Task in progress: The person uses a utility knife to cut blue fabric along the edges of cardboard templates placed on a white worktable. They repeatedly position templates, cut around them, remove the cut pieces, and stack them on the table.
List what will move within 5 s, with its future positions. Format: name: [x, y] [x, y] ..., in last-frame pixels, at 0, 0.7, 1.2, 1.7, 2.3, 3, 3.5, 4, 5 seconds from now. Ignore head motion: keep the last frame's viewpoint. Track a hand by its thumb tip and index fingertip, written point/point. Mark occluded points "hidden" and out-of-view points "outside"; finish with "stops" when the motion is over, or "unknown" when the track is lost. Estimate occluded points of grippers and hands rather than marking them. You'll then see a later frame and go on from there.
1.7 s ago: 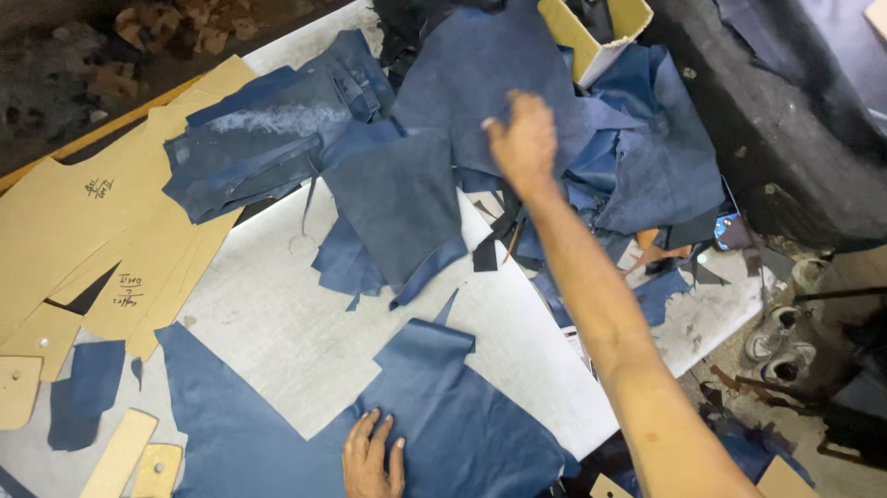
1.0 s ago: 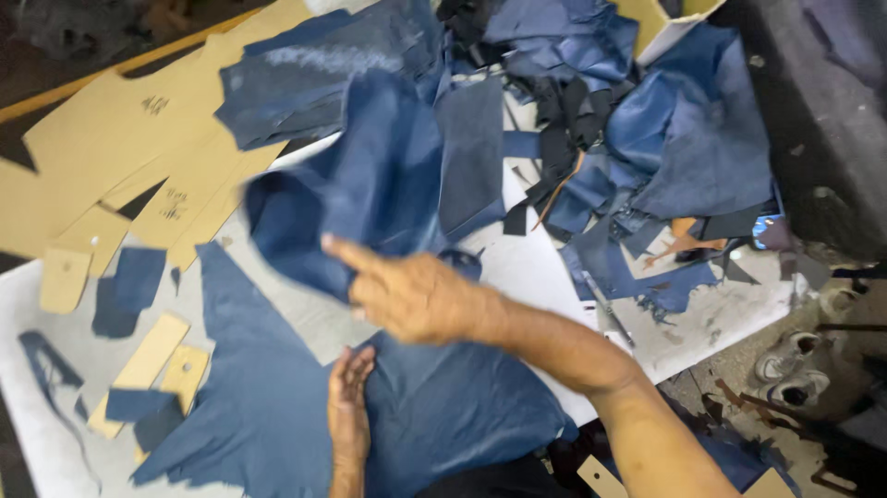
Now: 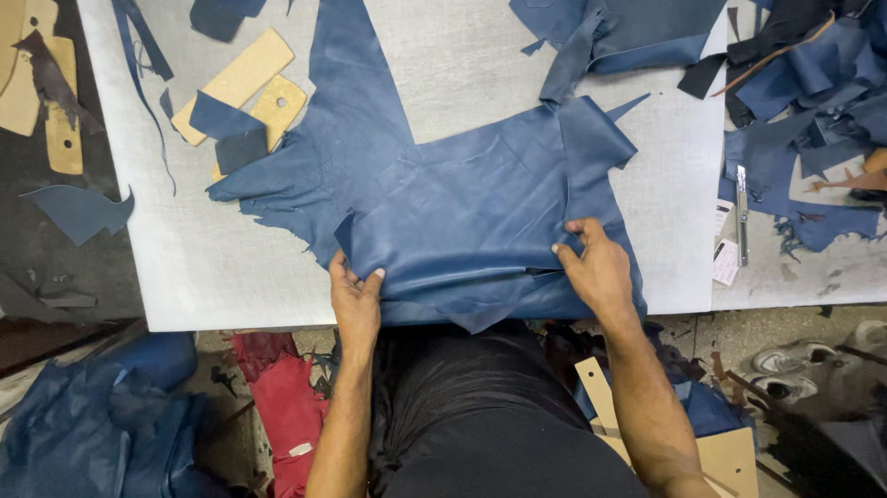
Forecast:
small blue leather piece: [464, 221] [217, 281] [58, 267] [385, 204] hidden hidden hidden hidden hidden
large blue leather piece with angular cutout: [367, 152] [367, 152] [367, 152] [367, 152] [453, 223] [760, 131] outside outside outside
left hand: [383, 271]/[350, 246] [124, 317]/[64, 300] [120, 266]/[72, 244] [271, 212]/[239, 132] [385, 224]/[357, 196] [651, 285]/[664, 242] [541, 119]/[515, 82] [527, 152]/[506, 116] [496, 148]/[478, 112]
right hand: [560, 246]/[576, 224] [515, 264]/[525, 243] [596, 224]/[639, 201] [590, 240]/[627, 219] [587, 253]/[605, 247] [801, 120]/[830, 87] unknown

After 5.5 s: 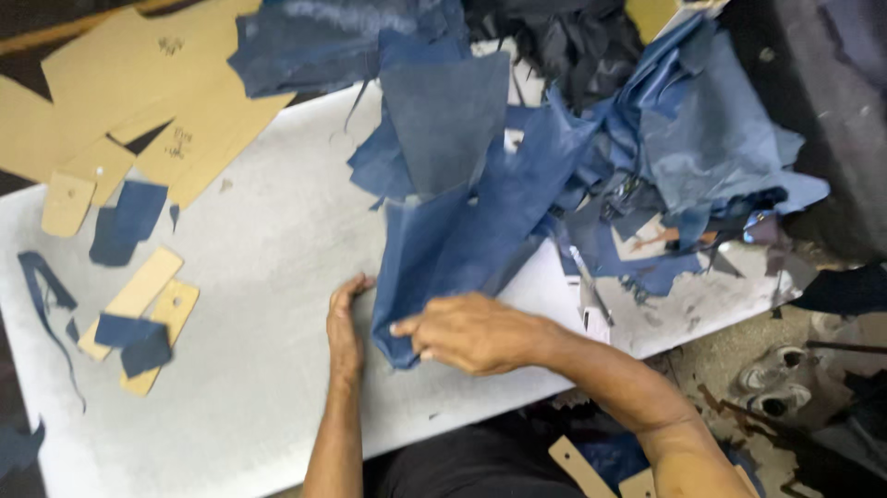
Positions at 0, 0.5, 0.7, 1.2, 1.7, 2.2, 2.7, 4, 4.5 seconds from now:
long ragged blue leather piece with a hole: [478, 235] [476, 259] [498, 251] outside [321, 364] [357, 351] [330, 366] [292, 375] [321, 371]
left hand: [344, 303]/[359, 273] [398, 300]/[380, 284] [444, 319]/[445, 312] outside [230, 348]/[205, 341] [202, 479]/[166, 475] outside outside outside
right hand: [429, 350]/[431, 341] [524, 313]/[519, 304] [537, 241]/[530, 201] [405, 496]/[398, 496] [499, 324]/[506, 303] [523, 316]/[546, 315] [503, 320]/[520, 320] outside/[148, 458] outside/[172, 449]

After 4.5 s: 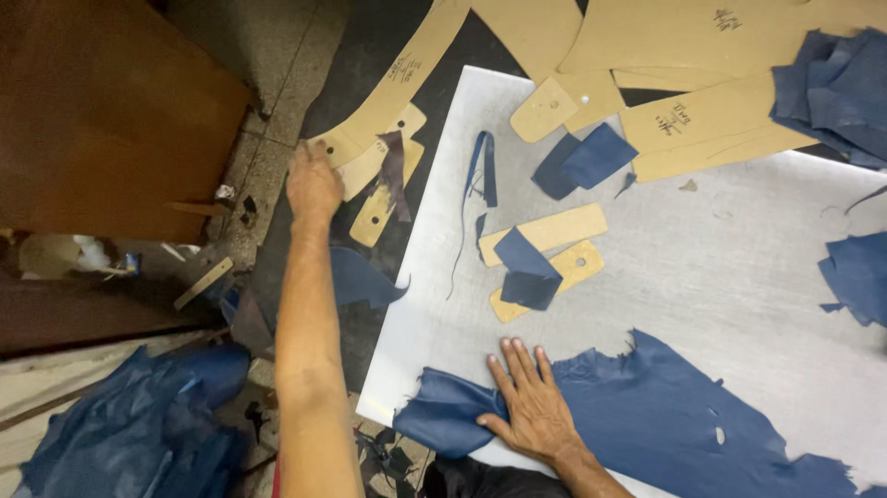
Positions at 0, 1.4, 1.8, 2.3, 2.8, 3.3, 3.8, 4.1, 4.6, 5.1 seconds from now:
long ragged blue leather piece with a hole: [651, 422] [651, 422] [651, 422] [651, 422] [651, 422] [651, 422] [633, 391] [627, 391] [627, 382] [619, 379]
long curved cardboard template: [405, 72] outside outside [735, 490] [685, 497] [652, 430] [665, 477] stops
left hand: [342, 170]/[323, 141] [522, 455]/[526, 392] [518, 392]/[502, 378] [571, 410]/[554, 395] [535, 464]/[521, 465] [498, 410]/[483, 416] [394, 381]/[383, 389] [374, 388]/[359, 392] [507, 366]/[496, 356] [495, 347]/[481, 353]
right hand: [476, 415]/[493, 352] outside/[762, 492] outside/[774, 474] outside outside/[806, 494] outside/[835, 493] [514, 425]/[512, 387] [508, 426]/[507, 386] [517, 436]/[517, 398] [516, 453]/[516, 406]

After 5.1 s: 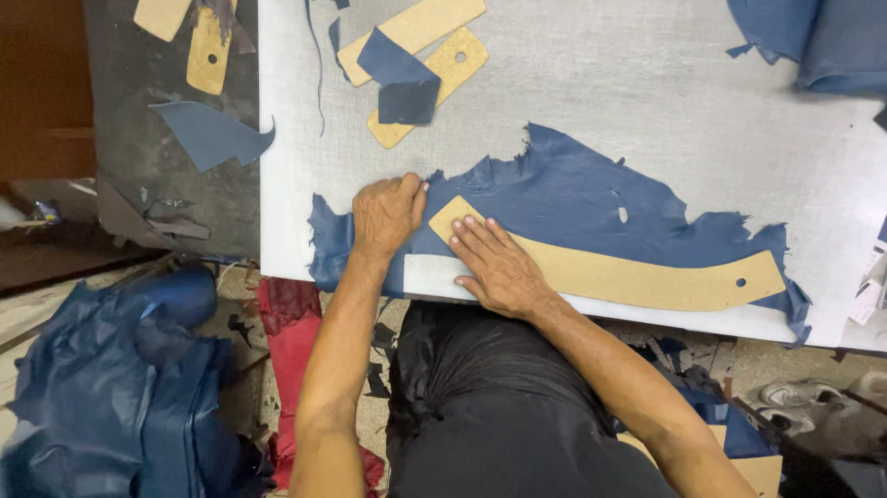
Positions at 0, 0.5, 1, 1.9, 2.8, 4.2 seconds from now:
long ragged blue leather piece with a hole: [561, 201] [593, 195] [593, 195] [619, 202] [636, 200] [588, 195]
long curved cardboard template: [603, 278] [618, 264] [601, 252] [639, 268] [661, 264] [628, 267]
left hand: [425, 182]/[412, 191] [473, 225]/[474, 193] [526, 239]/[489, 187] [671, 331]/[683, 281] [658, 296]/[674, 266] [387, 290]/[377, 280]
right hand: [461, 281]/[456, 237] [497, 252]/[490, 231] [739, 294]/[767, 275] [793, 251]/[816, 258] [757, 288]/[784, 272] [581, 271]/[573, 265]

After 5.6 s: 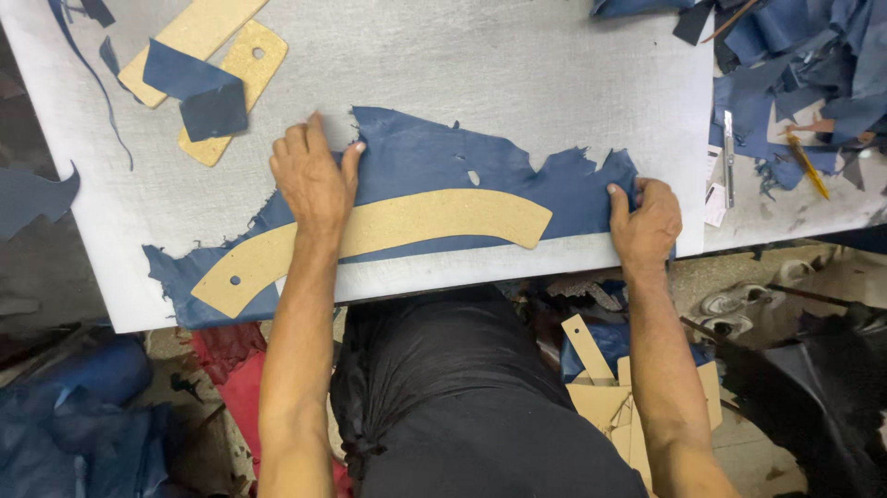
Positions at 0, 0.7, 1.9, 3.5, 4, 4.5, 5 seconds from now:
long ragged blue leather piece with a hole: [423, 166] [484, 157] [341, 183] [496, 135] [496, 135] [496, 135] [405, 145]
long curved cardboard template: [381, 224] [381, 224] [310, 231] [414, 185] [419, 187] [401, 203] [401, 203]
silver utility knife: [729, 159] [729, 159] [729, 159] [729, 159] [729, 159] [695, 152] [447, 185]
left hand: [356, 154]/[323, 128] [443, 118]/[430, 106] [225, 288]/[203, 284] [337, 255]/[304, 211] [334, 253]/[301, 211] [375, 306]/[349, 274] [245, 324]/[187, 332]
right hand: [617, 190]/[641, 187] [636, 244]/[648, 233] [307, 293]/[293, 242] [571, 234]/[583, 214] [575, 239]/[587, 222] [692, 176]/[706, 156] [605, 112]/[617, 91]

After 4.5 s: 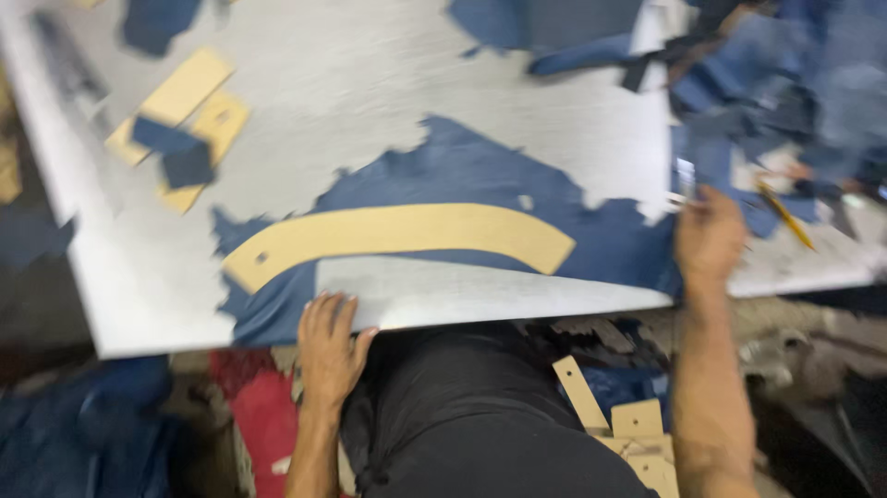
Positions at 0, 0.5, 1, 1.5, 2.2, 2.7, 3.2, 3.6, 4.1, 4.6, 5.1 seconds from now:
long ragged blue leather piece with a hole: [450, 180] [405, 179] [472, 189] stops
silver utility knife: [687, 187] [461, 212] [207, 240] [218, 239] [322, 219] [506, 208] [592, 239] [605, 273] [574, 241] [573, 266] [548, 324]
left hand: [373, 327]/[350, 296] [258, 338]/[209, 343] [301, 299]/[265, 260] [307, 291]/[286, 255] [383, 301]/[371, 260] [417, 291]/[399, 240] [525, 297]/[538, 249] [533, 294]/[559, 248] [529, 293]/[559, 251] [524, 291]/[559, 251] [528, 275]/[572, 254]
right hand: [692, 208]/[705, 189] [586, 151]/[596, 132] [245, 243]/[217, 231] [260, 240]/[232, 225] [358, 243]/[337, 214] [538, 220]/[518, 203] [609, 261]/[596, 234] [605, 285]/[611, 266] [593, 270]/[584, 246] [566, 282]/[574, 272] [547, 324]/[558, 314]

